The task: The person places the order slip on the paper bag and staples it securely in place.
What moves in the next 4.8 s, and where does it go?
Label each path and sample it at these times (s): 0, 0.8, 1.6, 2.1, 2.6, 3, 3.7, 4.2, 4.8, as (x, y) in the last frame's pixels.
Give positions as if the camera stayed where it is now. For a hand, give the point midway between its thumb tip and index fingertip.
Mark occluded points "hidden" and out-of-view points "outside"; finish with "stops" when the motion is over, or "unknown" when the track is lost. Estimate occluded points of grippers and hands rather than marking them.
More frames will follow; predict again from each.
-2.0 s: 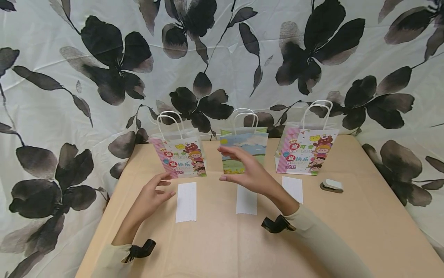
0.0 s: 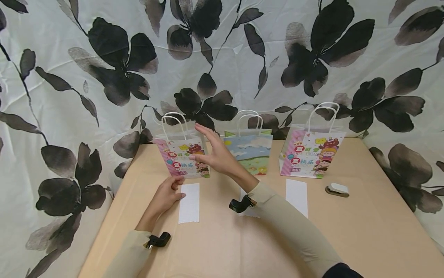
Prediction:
white paper order slip: (189, 202) (191, 198) (182, 164) (181, 160) (181, 159) (181, 155) stops
left hand: (182, 188) (180, 189) (169, 157) (167, 152) (169, 151) (168, 148) (164, 138) (169, 141) (171, 143)

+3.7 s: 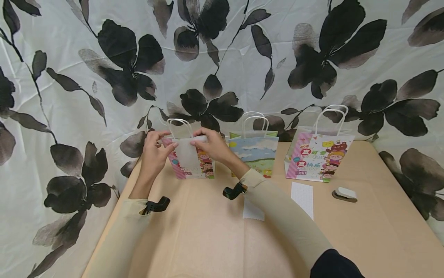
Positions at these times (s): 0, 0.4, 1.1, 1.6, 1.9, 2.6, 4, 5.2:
left hand: (170, 139) (175, 141) (177, 143) stops
right hand: (190, 140) (191, 140) (190, 143) (190, 144) (190, 145) (192, 144) (265, 169) (319, 173)

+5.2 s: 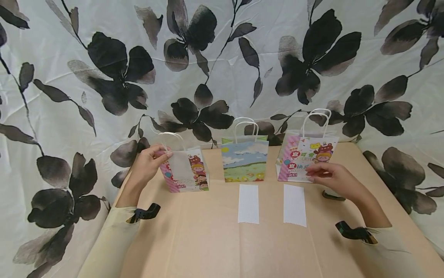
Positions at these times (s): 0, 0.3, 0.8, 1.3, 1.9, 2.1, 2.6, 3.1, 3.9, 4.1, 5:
small white stapler: (333, 195) (333, 195) (333, 195) (332, 193) (332, 192) (332, 192) (332, 194) (333, 197) (316, 182) (307, 179) (276, 173)
right hand: (309, 176) (316, 180) (324, 188) (323, 192) (324, 194) (324, 195) (328, 191) (328, 196) (312, 182) (303, 180) (275, 174)

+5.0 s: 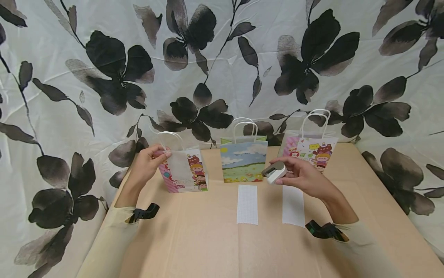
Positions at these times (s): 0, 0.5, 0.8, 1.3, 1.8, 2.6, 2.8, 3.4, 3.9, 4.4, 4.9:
small white stapler: (275, 172) (257, 171) (243, 166) (220, 153) (209, 142) (194, 134) (191, 133) (180, 136) (174, 141) (173, 145) (173, 146)
right hand: (274, 174) (255, 169) (242, 164) (219, 152) (207, 139) (192, 129) (189, 128) (180, 132) (175, 134) (172, 136) (170, 138)

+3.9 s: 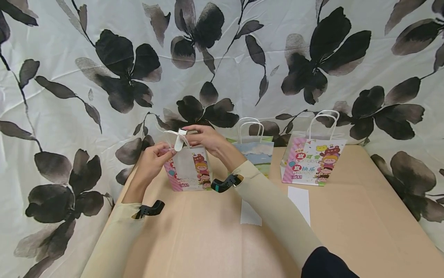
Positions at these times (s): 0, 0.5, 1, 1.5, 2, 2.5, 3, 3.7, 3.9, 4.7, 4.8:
right hand: (180, 133) (177, 135) (176, 137) (180, 137) (177, 151) stops

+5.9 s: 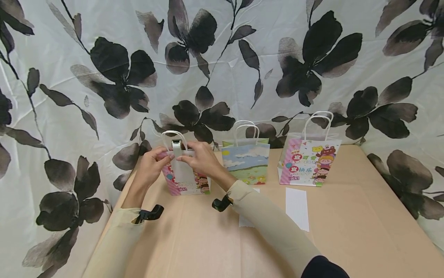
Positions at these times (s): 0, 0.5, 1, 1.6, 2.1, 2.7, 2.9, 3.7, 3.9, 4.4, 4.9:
small white stapler: (177, 151) (176, 148) (180, 142) (192, 135) (201, 140) (235, 163) (247, 168) (293, 181) (304, 185) (322, 195) (333, 201)
left hand: (171, 154) (170, 155) (171, 156) (172, 154) (172, 154) (173, 153) (171, 153) (158, 155) (154, 158) (153, 172) (161, 178)
right hand: (176, 153) (176, 153) (176, 140) (187, 136) (194, 143) (230, 166) (241, 172) (290, 184) (300, 189) (319, 197) (331, 201)

